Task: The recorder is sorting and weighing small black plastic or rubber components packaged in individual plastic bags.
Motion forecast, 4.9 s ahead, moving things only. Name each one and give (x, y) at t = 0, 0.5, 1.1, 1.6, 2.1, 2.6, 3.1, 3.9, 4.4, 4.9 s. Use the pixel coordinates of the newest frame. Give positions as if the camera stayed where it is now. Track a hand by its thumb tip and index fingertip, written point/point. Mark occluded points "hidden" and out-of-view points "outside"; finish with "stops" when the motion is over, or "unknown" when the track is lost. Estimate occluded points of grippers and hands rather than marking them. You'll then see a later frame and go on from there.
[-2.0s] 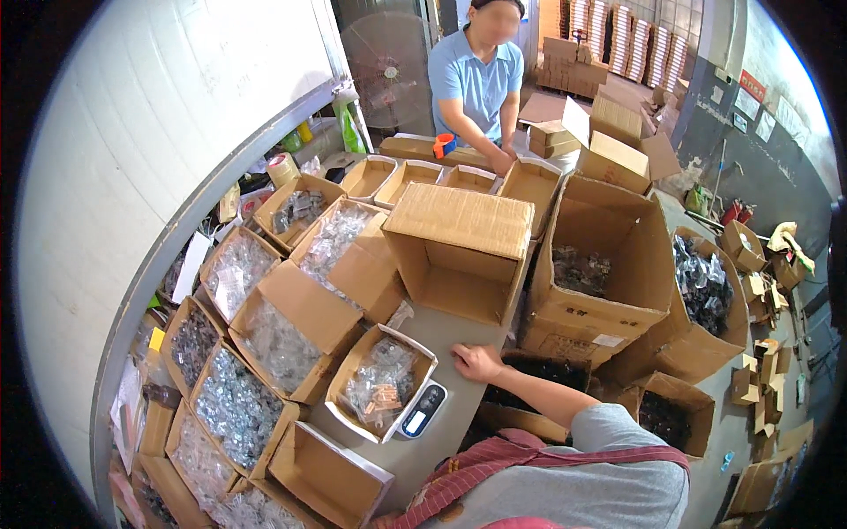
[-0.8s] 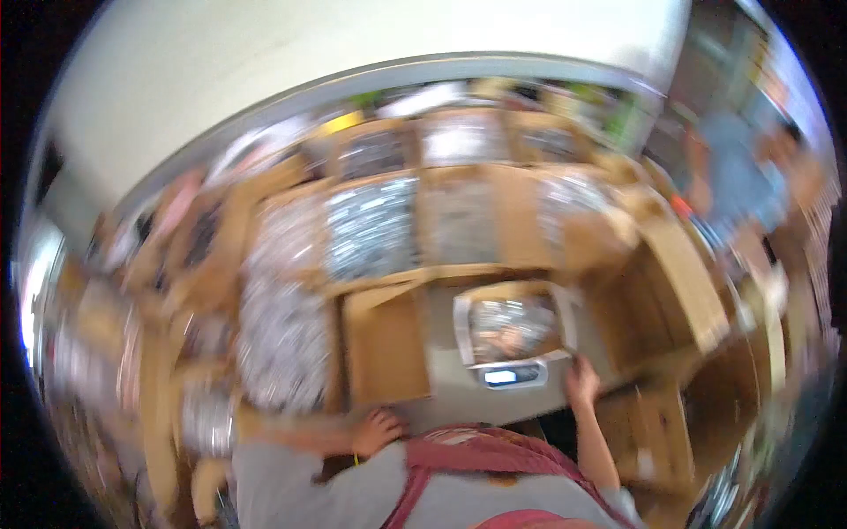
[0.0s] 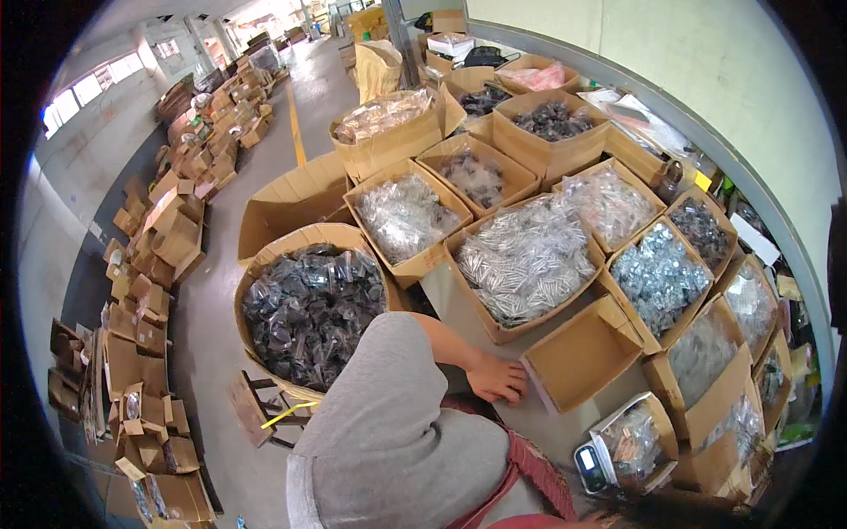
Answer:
left hand: (492, 399)/(511, 403) (496, 388)/(516, 389) (497, 373)/(509, 372) (498, 367)/(504, 370) (492, 379)/(513, 381) (499, 383)/(520, 385) (501, 382)/(524, 382) (502, 383)/(525, 383) (502, 386)/(528, 385) (418, 419)/(433, 417)
right hand: (607, 507)/(620, 509) (593, 509)/(602, 508) (596, 502)/(605, 502) (593, 504)/(602, 503) (600, 510)/(607, 509) (600, 510)/(606, 508) (601, 508)/(608, 506) (600, 512)/(606, 510) (575, 511)/(581, 507) (452, 340)/(452, 333)

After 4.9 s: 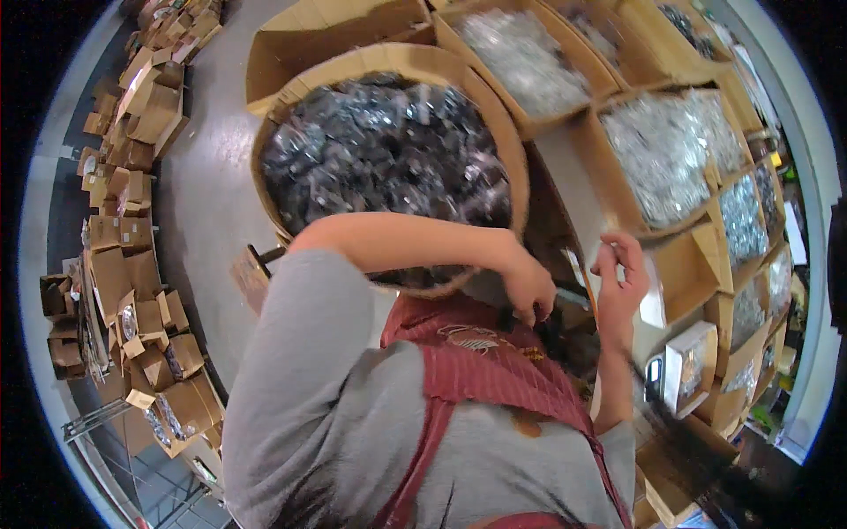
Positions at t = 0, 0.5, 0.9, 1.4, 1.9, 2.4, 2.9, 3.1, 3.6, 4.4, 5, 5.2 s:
small cardboard box of clear bags: hidden (374, 64) (395, 89) (340, 64) (327, 75) stops
small heap of bagged black casters: hidden (348, 15) (348, 15) (348, 15) (348, 15) (348, 15) (348, 15) (368, 28) (372, 31) (413, 78) (424, 89) (424, 89)
left hand: (527, 327)/(535, 321) (308, 54)/(313, 57) (349, 77)/(353, 76) (294, 68)/(295, 80) (293, 101)/(295, 120) (393, 102)/(393, 102) (423, 92)/(417, 87) (390, 72)/(380, 57) (427, 47)/(436, 56) (387, 57)/(383, 56) (377, 85)/(378, 68) (383, 83)/(384, 70)
right hand: (608, 247)/(608, 238) (455, 145)/(469, 121) (477, 140)/(485, 144) (486, 141)/(489, 145) (484, 142)/(488, 145) (495, 155)/(497, 154) (493, 156)/(495, 154) (489, 151)/(491, 146) (493, 155)/(494, 152) (494, 157)/(501, 152) (494, 163)/(510, 158) (495, 165)/(510, 162)

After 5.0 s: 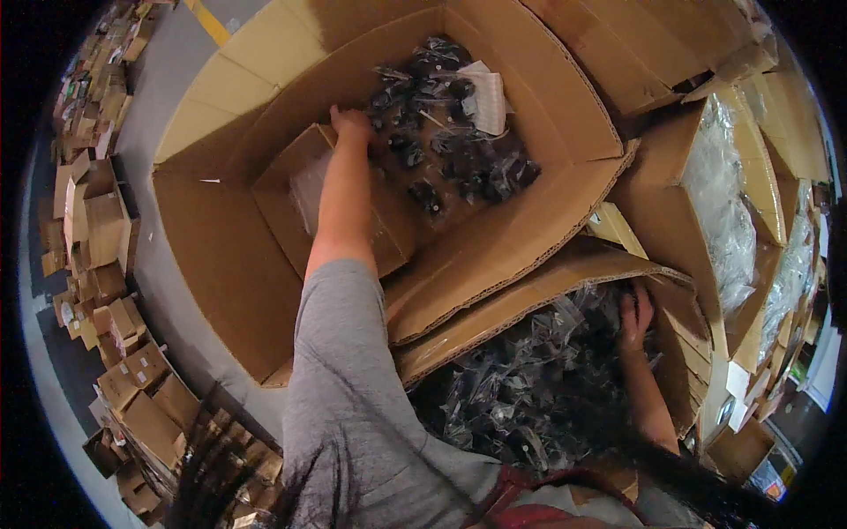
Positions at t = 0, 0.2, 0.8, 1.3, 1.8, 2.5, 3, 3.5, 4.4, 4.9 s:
bagged black caster wheels: hidden hidden hidden hidden hidden (427, 154) hidden hidden (699, 426) (691, 519)
bagged black caster wheels: hidden hidden hidden hidden hidden hidden hidden (396, 192) (618, 323) (668, 476)
left hand: (372, 147)/(360, 113) (382, 142)/(370, 115) (401, 146)/(406, 144) (401, 200)/(394, 185) (416, 142)/(397, 103) (374, 119)/(443, 82) (424, 167)/(414, 158) (413, 177)/(413, 174) (650, 272)/(683, 231) (702, 464)/(711, 449)
right hand: (624, 299)/(632, 276) (625, 301)/(632, 279) (621, 298)/(629, 273) (620, 297)/(632, 270) (619, 295)/(625, 276) (618, 285)/(622, 262) (627, 275)/(626, 257) (630, 277)/(631, 259) (713, 443)/(721, 416) (712, 505)/(722, 503)

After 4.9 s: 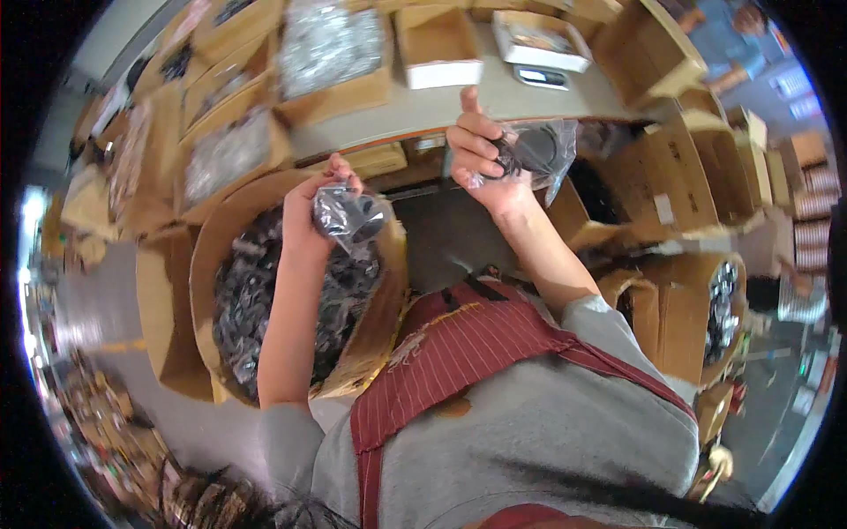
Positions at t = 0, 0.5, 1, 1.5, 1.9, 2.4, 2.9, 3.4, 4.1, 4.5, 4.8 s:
bagged black caster wheels: (532, 151) (665, 203) (653, 190) (611, 90) (599, 78) (635, 58) (567, 57) (521, 7) (602, 101) (601, 97) (587, 100)
bagged black caster wheels: (348, 216) (532, 161) (596, 127) (575, 37) (562, 23) (583, 65) (563, 68) (518, 15) (598, 109) (597, 100) (587, 107)
left hand: (328, 175)/(336, 159) (532, 118)/(534, 106) (590, 77)/(598, 66) outside/(572, 27) (550, 5)/(562, 16) (574, 32)/(589, 64) (569, 61)/(575, 66) (522, 12)/(535, 14) (608, 115)/(606, 101) (603, 112)/(606, 94) (590, 111)/(584, 93)
right hand: (512, 106)/(475, 89) (668, 175)/(648, 136) (638, 143)/(602, 126) (588, 50)/(577, 48) (594, 45)/(594, 42) (630, 28)/(619, 16) (612, 51)/(611, 45) (611, 106)/(610, 100) (670, 197)/(669, 191) (703, 173)/(702, 170) (653, 176)/(657, 175)

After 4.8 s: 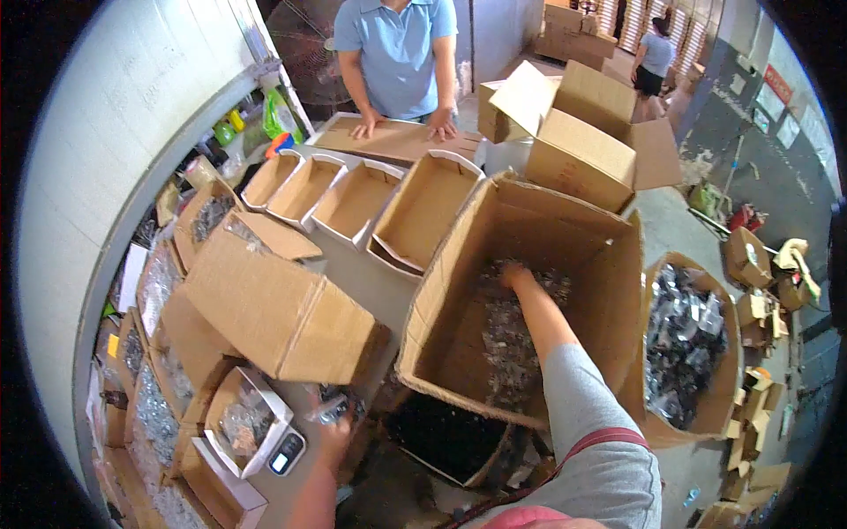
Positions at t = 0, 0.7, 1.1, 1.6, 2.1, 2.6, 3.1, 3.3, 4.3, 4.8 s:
bagged black caster wheels: (332, 405) (320, 412) (325, 391) (350, 470) (334, 444) (315, 425) (309, 423) (307, 422) (311, 423) (313, 416)
bagged black caster wheels: (340, 411) (326, 418) (329, 400) (355, 483) (337, 458) (318, 436) (312, 435) (311, 434) (315, 436) (317, 429)
clear bag of small metal hardware: hidden hidden (519, 306) (471, 463) (357, 432) (337, 408) (331, 410) (328, 408) (329, 411) (328, 402)
left hand: (345, 416)/(323, 398) (341, 414)/(311, 394) (345, 401)/(325, 381) (348, 486)/(371, 460) (330, 453)/(338, 435) (303, 438)/(305, 432) (307, 432)/(309, 430) (306, 433)/(310, 422) (315, 430)/(316, 426) (315, 423)/(317, 421)
right hand: (486, 284)/(489, 270) (498, 345)/(502, 343) (505, 308)/(507, 301) (469, 462)/(472, 445) (448, 421)/(445, 421) (458, 432)/(465, 425) (463, 443)/(459, 428) (448, 454)/(434, 435) (444, 440)/(452, 433) (446, 431)/(455, 426)

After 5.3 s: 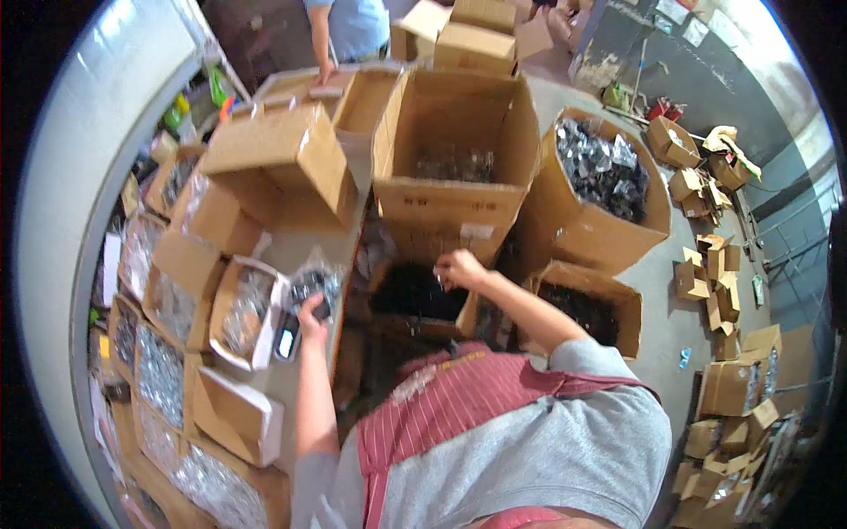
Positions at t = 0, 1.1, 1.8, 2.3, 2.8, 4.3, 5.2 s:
bagged black caster wheels: (311, 288) (319, 277) (318, 277) (320, 277) (425, 284) (524, 283) (523, 271)
bagged black caster wheels: (316, 302) (328, 295) (329, 294) (330, 295) (422, 305) (528, 302) (523, 286)
clear bag of small metal hardware: (319, 274) (327, 264) (324, 264) (326, 263) (427, 268) (543, 271) (536, 255)
thin black hex keys: (441, 279) (459, 255) (460, 257) (469, 244) (439, 315) hidden hidden
clear bag of black plastic parts: hidden hidden hidden hidden hidden (599, 161) (566, 286)
left hand: (315, 297)/(317, 291) (331, 285)/(328, 277) (334, 288)/(327, 277) (332, 286)/(331, 280) (405, 275)/(432, 274) (524, 293)/(529, 294) (517, 270)/(527, 262)
right hand: (436, 269)/(440, 274) (463, 254)/(465, 259) (466, 263)/(463, 270) (476, 252)/(471, 259) (466, 312)/(457, 299) (593, 162)/(591, 171) (584, 327)/(582, 325)

